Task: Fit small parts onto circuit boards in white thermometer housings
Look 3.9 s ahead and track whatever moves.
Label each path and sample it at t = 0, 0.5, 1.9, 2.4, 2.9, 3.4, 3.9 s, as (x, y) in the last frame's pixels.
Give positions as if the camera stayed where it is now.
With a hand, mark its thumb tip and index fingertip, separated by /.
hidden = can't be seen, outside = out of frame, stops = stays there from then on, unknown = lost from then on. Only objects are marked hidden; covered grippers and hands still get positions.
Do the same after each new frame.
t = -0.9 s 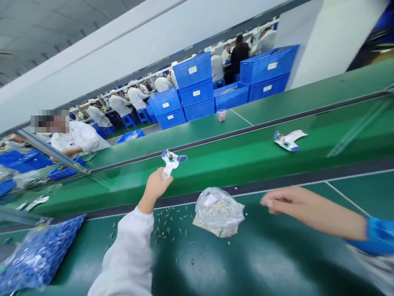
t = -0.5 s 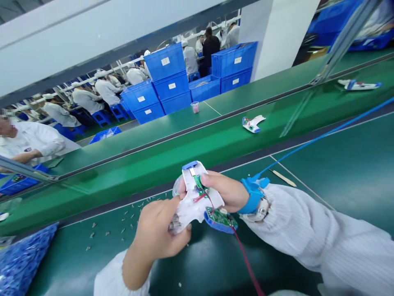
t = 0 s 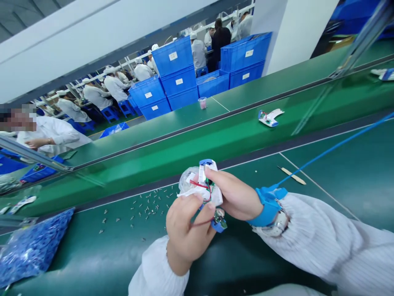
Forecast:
white and blue thermometer housing with wired circuit board: (205, 192) (202, 215) (202, 214) (206, 217) (213, 230) (218, 237) (218, 240)
left hand: (211, 208)/(213, 206) (206, 214)/(199, 205) (207, 214)/(200, 204) (210, 214)/(206, 209) (214, 229)/(200, 203) (217, 235)/(207, 200) (226, 240)/(209, 202)
right hand: (196, 167)/(199, 182) (203, 204)/(197, 204) (207, 193)/(207, 205) (208, 201)/(216, 220) (216, 211)/(229, 228) (220, 220)/(243, 233) (220, 229)/(242, 239)

